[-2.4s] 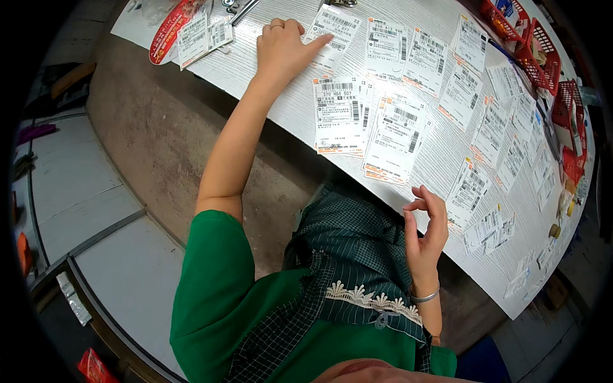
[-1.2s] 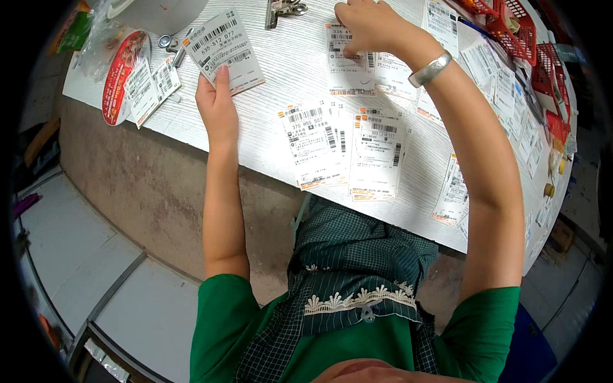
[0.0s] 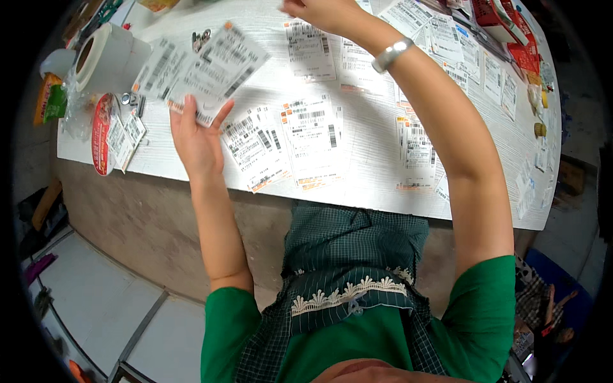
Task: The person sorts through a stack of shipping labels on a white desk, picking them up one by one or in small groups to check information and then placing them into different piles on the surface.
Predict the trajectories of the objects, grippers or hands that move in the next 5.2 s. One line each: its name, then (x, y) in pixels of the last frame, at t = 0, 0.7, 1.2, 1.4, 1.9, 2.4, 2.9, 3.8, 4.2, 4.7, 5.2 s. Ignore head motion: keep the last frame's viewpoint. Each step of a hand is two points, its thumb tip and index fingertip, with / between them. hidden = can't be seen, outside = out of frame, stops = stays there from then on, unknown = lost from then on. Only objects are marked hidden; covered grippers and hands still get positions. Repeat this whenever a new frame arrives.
bundle of shipping labels: (168, 75) (157, 88) (250, 115) (362, 186) (406, 218) (408, 190) (413, 209) (408, 208) (408, 210) (377, 191) (342, 181)
small stack of shipping labels: (218, 73) (204, 90) (210, 105) hidden hidden hidden hidden hidden hidden hidden hidden
small stack of shipping labels: (309, 51) (307, 54) (414, 103) (350, 177) hidden hidden hidden hidden hidden hidden hidden
left hand: (189, 97)/(187, 81) (176, 114)/(170, 98) (219, 136)/(222, 120) (312, 190)/(322, 181) (365, 220)/(368, 214) (382, 189)/(378, 180) (379, 204)/(374, 189) (371, 206)/(374, 201) (373, 208)/(376, 203) (340, 195)/(342, 184) (309, 192)/(311, 178)
right hand: (281, 8)/(282, 7) (305, 41)/(303, 34) (377, 49)/(358, 23) (382, 188)/(379, 176) (403, 212)/(407, 209) (444, 199)/(452, 180) (409, 219)/(412, 215) (527, 297)/(499, 308) (534, 300)/(509, 317) (421, 213)/(440, 188) (445, 196)/(456, 179)

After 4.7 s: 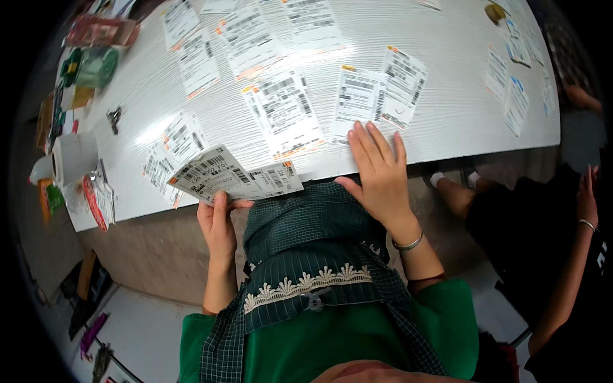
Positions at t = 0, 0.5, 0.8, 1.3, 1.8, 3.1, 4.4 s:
bundle of shipping labels: (233, 178) (201, 182) (215, 191) (137, 178) (125, 174) stops
thick crisscrossed stack of shipping labels: (103, 194) (103, 194) (103, 194) (103, 194) (103, 176) (230, 139) (246, 182)
shipping label with yellow corner: (355, 103) (355, 103) (336, 90) (383, 48) (321, 125) (252, 272) (302, 166)
left hand: (217, 192)/(226, 180) (197, 199)/(202, 185) (212, 202)/(219, 189) (141, 190)/(143, 180) (95, 161)/(87, 156) (226, 163)/(218, 134) (235, 194)/(230, 138)
right hand: (338, 177)/(354, 137) (366, 144)/(369, 117) (354, 80)/(355, 55) (412, 21)/(413, 19) (369, 98)/(368, 76) (275, 244)/(273, 232) (288, 241)/(291, 240)

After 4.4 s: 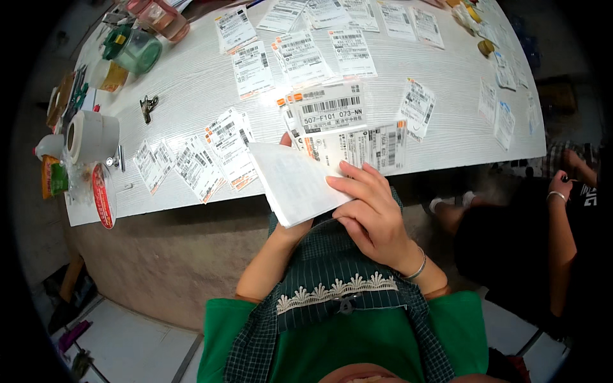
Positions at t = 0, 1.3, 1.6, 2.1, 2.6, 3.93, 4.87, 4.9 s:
thick crisscrossed stack of shipping labels: (330, 148) (327, 161) (328, 161) (330, 154) (348, 196) (340, 192) (117, 219) (115, 217)
shipping label with yellow corner: (359, 151) (397, 152) (429, 129) (379, 153) hidden hidden hidden hidden
left hand: (300, 171)/(290, 131) (313, 180)/(312, 171) (313, 179)/(307, 173) (309, 169)/(308, 166) (319, 197)/(300, 167) (300, 197)/(298, 184) (119, 231)/(118, 227) (117, 229)/(116, 225)
right hand: (341, 218)/(346, 216) (429, 166)/(437, 158) (464, 167)/(475, 160) (393, 167)/(393, 161) (365, 199)/(364, 186) (348, 202)/(350, 195) (373, 155)/(365, 145) (372, 154)/(365, 144)

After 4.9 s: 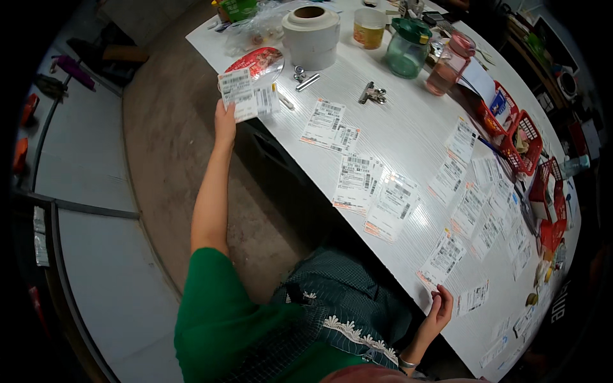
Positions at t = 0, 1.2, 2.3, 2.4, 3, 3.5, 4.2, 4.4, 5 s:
bundle of shipping labels: (329, 125) (329, 125) (325, 112) (321, 112) (279, 140) (282, 141) (291, 148) (338, 168) (344, 165)
thick crisscrossed stack of shipping labels: (246, 96) (259, 83) stops
fanned pile of shipping labels: (357, 182) (357, 182) (357, 182) (357, 182) (357, 182) (354, 181) (342, 184) (344, 182) (364, 186)
left hand: (232, 102)/(234, 98) (266, 123)/(261, 114) (310, 126)/(303, 122) (301, 120)/(299, 118) (265, 155)/(269, 145) (268, 153)/(272, 142) (278, 159)/(286, 152) (319, 174)/(331, 169) (330, 181)/(339, 171)
right hand: (438, 297)/(440, 288) (432, 300)/(425, 297) (425, 318)/(421, 315) (422, 318)/(419, 316) (397, 292)/(391, 289) (362, 177)/(371, 166) (360, 170)/(362, 169) (360, 165)/(367, 161) (391, 194)/(401, 183)

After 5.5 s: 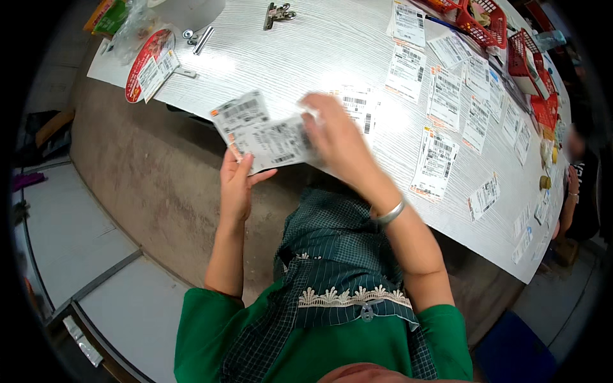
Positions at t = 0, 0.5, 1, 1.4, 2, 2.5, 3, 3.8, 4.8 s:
bundle of shipping labels: (254, 129) (239, 122) (243, 118) (249, 111) (344, 113) (355, 126) (339, 117) (350, 112) (320, 108)
fanned pile of shipping labels: (276, 144) (260, 127) hidden hidden hidden hidden hidden hidden hidden
pile of orange-marked shipping labels: (354, 117) (344, 137) (327, 141) (329, 141) (379, 133) (348, 121) (336, 108) (346, 106) hidden
pile of shipping labels with yellow corner: (435, 164) (435, 164) (435, 164) (435, 164) (435, 164) (435, 164) (434, 170) (430, 183) (340, 117)
left hand: (247, 151)/(249, 135) (228, 144)/(228, 128) (226, 138)/(217, 122) (233, 131)/(224, 113) (330, 126)/(335, 112) (332, 140)/(336, 126) (319, 130)/(322, 118) (333, 130)/(336, 117) (299, 123)/(300, 108)
right hand: (310, 123)/(306, 105) (359, 122)/(364, 101) (336, 110)/(343, 103) (343, 116)/(342, 107) (396, 117)/(401, 103) (395, 94)/(394, 74) (439, 151)/(448, 142) (440, 158)/(442, 152) (418, 101)/(417, 99)

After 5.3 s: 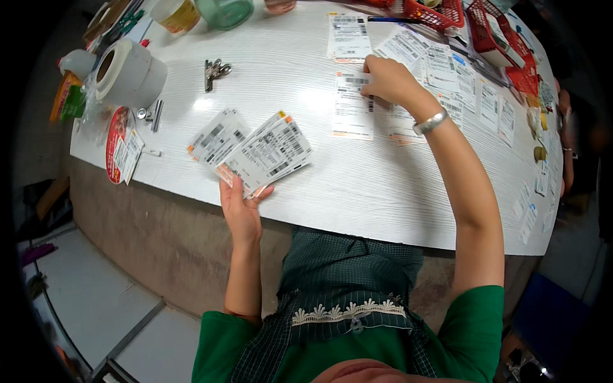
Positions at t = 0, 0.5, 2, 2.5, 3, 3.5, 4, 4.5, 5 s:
bundle of shipping labels: (249, 151) (286, 142) (306, 143) (288, 144) (354, 137) (373, 148) (346, 137) (376, 153) (370, 162)
pile of shipping labels with yellow corner: (268, 153) (299, 164) hidden hidden hidden hidden hidden hidden hidden
thin stack of shipping labels: (353, 105) (344, 139) (294, 140) (272, 141) (348, 132) hidden hidden hidden hidden
pile of orange-marked shipping labels: (404, 123) hidden (395, 113) (394, 123) (399, 176) (385, 163) (366, 149) hidden hidden
thin stack of shipping labels: (450, 110) (450, 110) (450, 110) (450, 110) (450, 110) (450, 110) (441, 123) (429, 184) (371, 164)
shipping label with colorful footer: (476, 205) (476, 205) (476, 205) (476, 205) (476, 205) (476, 205) (476, 205) (476, 205) (460, 188)
left hand: (236, 177)/(235, 160) (278, 166)/(285, 150) (284, 163)/(288, 146) (268, 167)/(271, 150) (337, 160)/(344, 146) (354, 162)/(352, 145) (328, 152)/(325, 137) (370, 171)/(372, 156) (351, 175)/(352, 155)
right hand: (365, 88)/(372, 73) (362, 104)/(365, 101) (406, 108)/(407, 80) (409, 105)/(408, 101) (434, 176)/(426, 171) (413, 168)/(408, 168) (444, 109)/(447, 95) (430, 153)/(431, 146) (468, 173)/(479, 164)

